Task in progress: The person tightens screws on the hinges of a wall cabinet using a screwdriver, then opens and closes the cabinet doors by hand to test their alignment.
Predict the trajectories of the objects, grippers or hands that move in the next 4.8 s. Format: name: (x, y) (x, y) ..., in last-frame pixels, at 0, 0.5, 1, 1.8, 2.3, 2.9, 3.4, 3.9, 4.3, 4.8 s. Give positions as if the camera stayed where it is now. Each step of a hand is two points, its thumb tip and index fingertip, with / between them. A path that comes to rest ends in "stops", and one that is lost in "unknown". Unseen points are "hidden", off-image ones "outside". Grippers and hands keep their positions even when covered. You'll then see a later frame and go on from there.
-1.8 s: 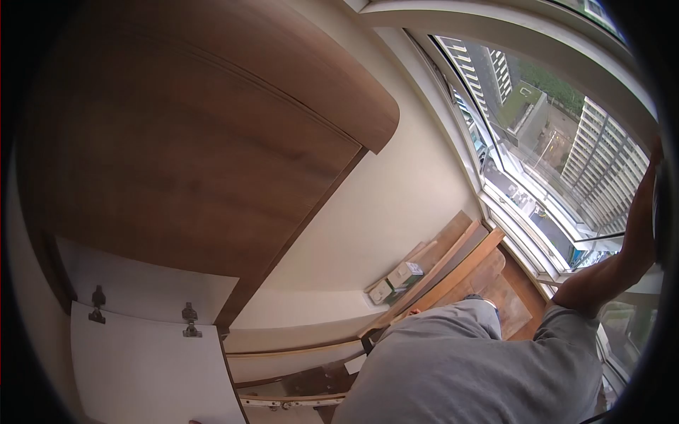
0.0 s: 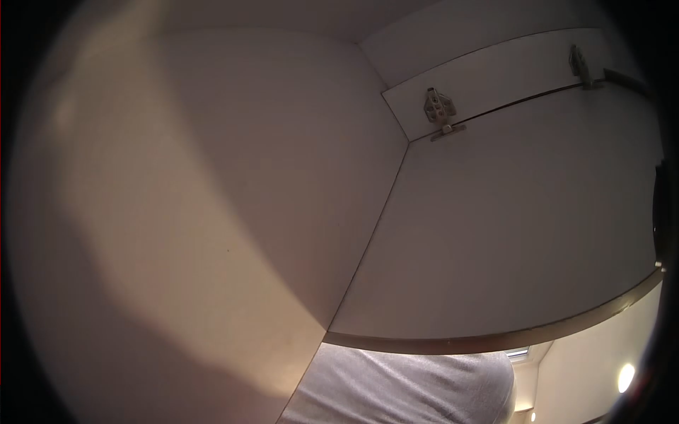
screwdriver: hidden hidden hidden (470, 208) (468, 206) (464, 208) (461, 205) (459, 199) (462, 200) (465, 203)

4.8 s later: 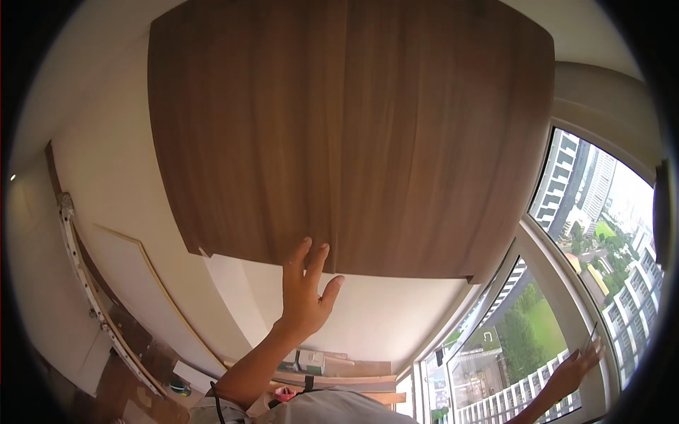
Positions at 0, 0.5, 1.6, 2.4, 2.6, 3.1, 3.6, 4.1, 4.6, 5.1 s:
wood-grain cabinet door: (249, 127) (256, 197) stops
wood-grain cabinet door: (430, 138) (430, 138) (430, 138) (430, 138) (430, 138) (430, 138) (430, 138) (429, 182) (428, 181) (416, 177)
left hand: (335, 277)/(326, 245) (318, 264)/(322, 265) (332, 257)/(336, 266) (336, 263)/(340, 271) (342, 249)/(342, 235) (344, 95)/(346, 57) (347, 296)/(350, 291) (346, 260)/(349, 265) (345, 282)/(351, 284) (330, 263)/(339, 267)

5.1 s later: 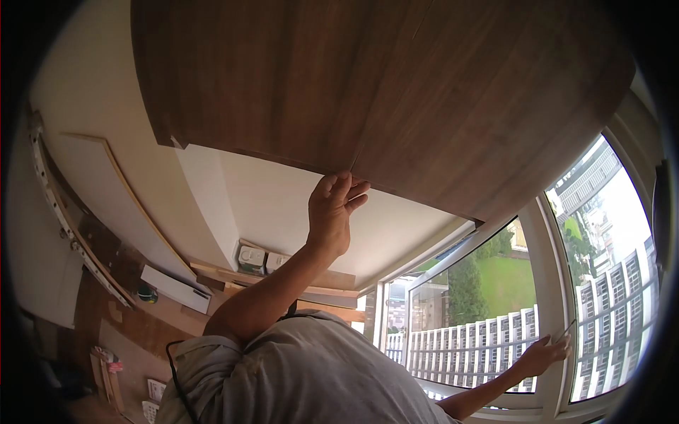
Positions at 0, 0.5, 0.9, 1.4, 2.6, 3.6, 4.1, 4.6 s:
wood-grain cabinet door: (255, 64) (268, 60) (257, 51) (268, 11) stops
wood-grain cabinet door: (477, 101) (481, 73) stops
left hand: (343, 168)/(350, 175) (313, 191)/(327, 190) (334, 174)/(338, 175) (346, 170)/(352, 178) (321, 163)/(327, 169) (324, 187)/(330, 186) unknown

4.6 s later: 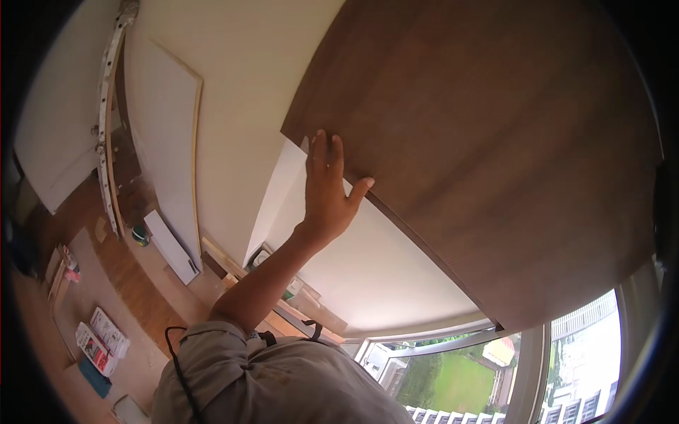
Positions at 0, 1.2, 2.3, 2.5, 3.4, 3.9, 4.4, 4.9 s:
wood-grain cabinet door: (414, 95) (414, 95) (414, 95) (414, 95) (476, 61) (396, 6) outside (498, 85)
wood-grain cabinet door: (552, 207) (551, 218) (575, 233) (568, 225) stops
left hand: (370, 177)/(336, 134) (457, 263)/(450, 270) (447, 327)/(443, 323) (440, 296)/(434, 297) (395, 253)/(412, 259) unknown
right hand: (517, 423)/outside outside stops

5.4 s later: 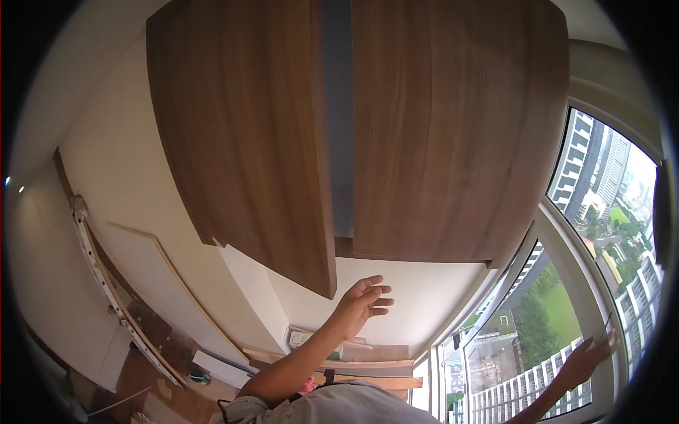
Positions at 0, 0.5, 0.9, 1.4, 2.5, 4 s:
left hand: (377, 286)/(381, 278) (390, 273)/(390, 269) (387, 268)/(387, 264) (388, 277)/(387, 273) (381, 276)/(382, 272) (320, 257)/(335, 255)

